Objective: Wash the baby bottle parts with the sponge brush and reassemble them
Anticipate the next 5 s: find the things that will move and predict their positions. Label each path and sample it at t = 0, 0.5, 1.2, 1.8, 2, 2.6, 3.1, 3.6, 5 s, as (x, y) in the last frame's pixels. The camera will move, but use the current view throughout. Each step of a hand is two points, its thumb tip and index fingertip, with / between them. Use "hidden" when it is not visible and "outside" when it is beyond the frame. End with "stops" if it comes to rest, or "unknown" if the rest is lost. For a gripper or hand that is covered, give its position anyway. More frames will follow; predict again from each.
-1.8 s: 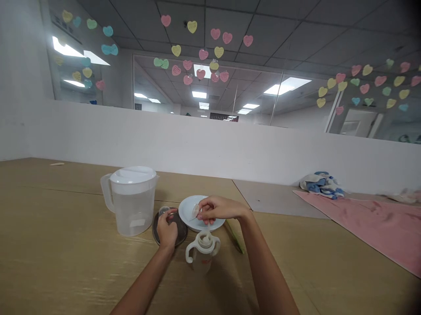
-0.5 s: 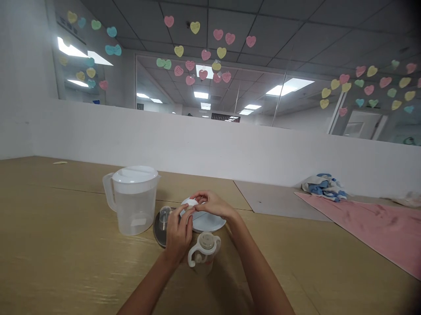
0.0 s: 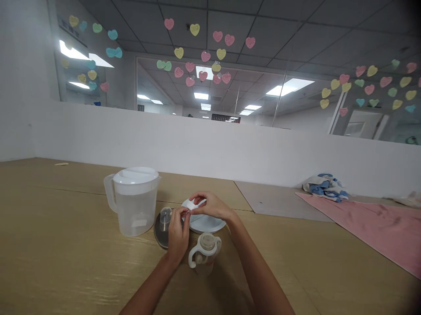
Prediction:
white screw collar ring: (190, 205) (200, 206) (197, 212) (197, 211) (207, 205) (215, 234) (216, 227) (215, 232) (211, 231)
translucent silicone nipple: hidden (201, 209) (200, 210) (200, 210) (210, 205) (216, 226) (219, 222) (217, 225) (213, 225)
left hand: (188, 214)/(189, 211) (192, 216)/(194, 214) (188, 216)/(191, 216) (188, 215)/(191, 213) (188, 214)/(189, 205) (213, 248)/(213, 221) (210, 245)/(208, 215) (210, 250)/(211, 219) (214, 248)/(210, 217)
right hand: (191, 215)/(189, 202) (198, 219)/(194, 205) (197, 224)/(189, 211) (197, 220)/(190, 206) (205, 212)/(203, 200) (215, 241)/(219, 226) (216, 235)/(220, 222) (215, 239)/(219, 226) (217, 250)/(215, 240)

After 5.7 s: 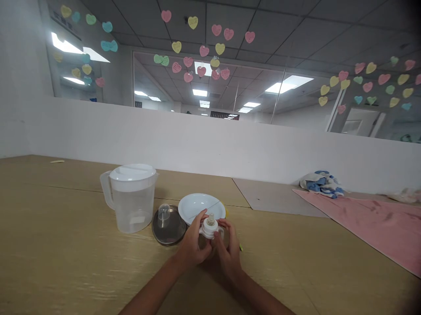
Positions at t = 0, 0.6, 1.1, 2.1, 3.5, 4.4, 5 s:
clear plastic bottle cap: (164, 213) (164, 213) (164, 213) (164, 213) (164, 213) (166, 209) (173, 207)
left hand: (209, 242)/(207, 211) (209, 242)/(206, 212) (210, 243)/(208, 214) (214, 238)/(208, 214) (211, 242)/(210, 216) (170, 219)/(174, 208) (181, 205)/(169, 194)

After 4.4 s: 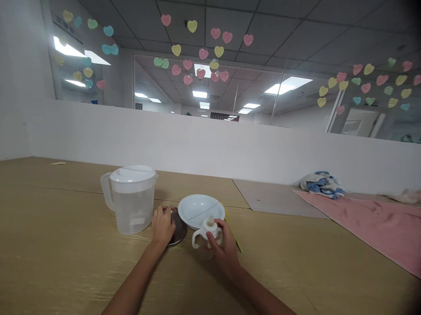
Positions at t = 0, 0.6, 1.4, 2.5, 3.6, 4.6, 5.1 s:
clear plastic bottle cap: (165, 210) (172, 208) (210, 221) stops
left hand: (169, 220)/(173, 209) (180, 206)/(168, 196) (206, 230)/(209, 213) (205, 229)/(208, 215) (205, 229)/(207, 214) (205, 233)/(206, 215) (210, 242)/(207, 214)

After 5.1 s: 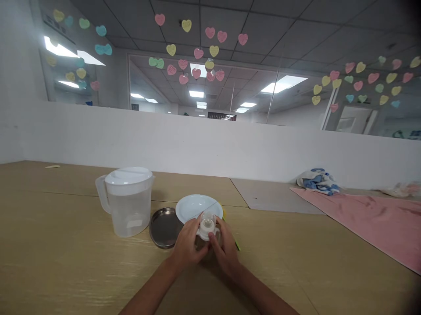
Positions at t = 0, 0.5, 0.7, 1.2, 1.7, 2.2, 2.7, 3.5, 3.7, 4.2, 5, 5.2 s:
clear plastic bottle cap: (209, 220) (210, 224) (210, 224) (213, 225) (229, 216) (222, 214) (216, 213) (214, 215) (215, 217) hidden hidden hidden
left hand: (208, 242)/(205, 214) (208, 245)/(208, 218) (209, 246)/(208, 218) (209, 246)/(209, 217) (210, 246)/(211, 221) stops
right hand: (212, 234)/(213, 218) (210, 233)/(211, 220) (210, 231)/(210, 221) (212, 234)/(214, 219) (225, 224)/(234, 209) (222, 220)/(228, 207) (219, 219)/(221, 214) (218, 219)/(219, 215) (218, 219)/(217, 213) (219, 220)/(211, 215) unknown

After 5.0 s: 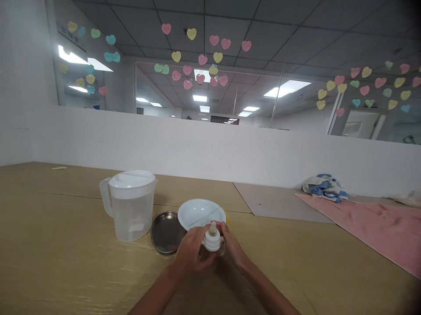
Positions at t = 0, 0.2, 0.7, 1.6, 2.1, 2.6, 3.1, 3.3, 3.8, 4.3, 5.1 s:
white screw collar ring: (212, 239) (212, 238) (212, 236) (212, 235) (212, 235) (215, 232) (228, 221) (236, 219) (242, 216) (232, 216) (225, 220)
translucent silicone nipple: (213, 229) (213, 229) (213, 229) (213, 229) (213, 229) (217, 226) (230, 222) (238, 223) (244, 218) (234, 218) (227, 221)
left hand: (213, 251)/(213, 227) (213, 252)/(213, 228) (210, 254)/(211, 224) (216, 252)/(210, 220) (216, 252)/(210, 219) (216, 253)/(209, 219) (217, 253)/(210, 219) stops

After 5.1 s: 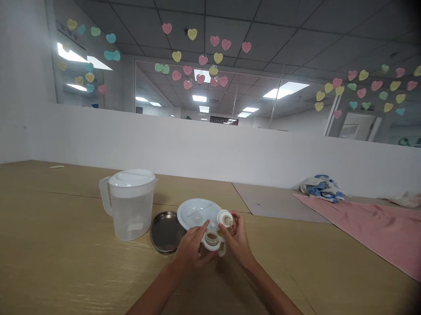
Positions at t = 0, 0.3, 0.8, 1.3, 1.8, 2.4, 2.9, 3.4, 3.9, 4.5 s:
white screw collar ring: (225, 219) (221, 223) (219, 223) (224, 221) (221, 220) (220, 220) (218, 222) stops
right hand: (222, 225)/(229, 215) (218, 227)/(225, 218) (217, 227)/(221, 217) (221, 222)/(226, 215) (220, 224)/(223, 215) (221, 222)/(220, 215) (222, 224)/(219, 218) (220, 226)/(218, 221) (222, 224)/(219, 219) (222, 225)/(219, 229)

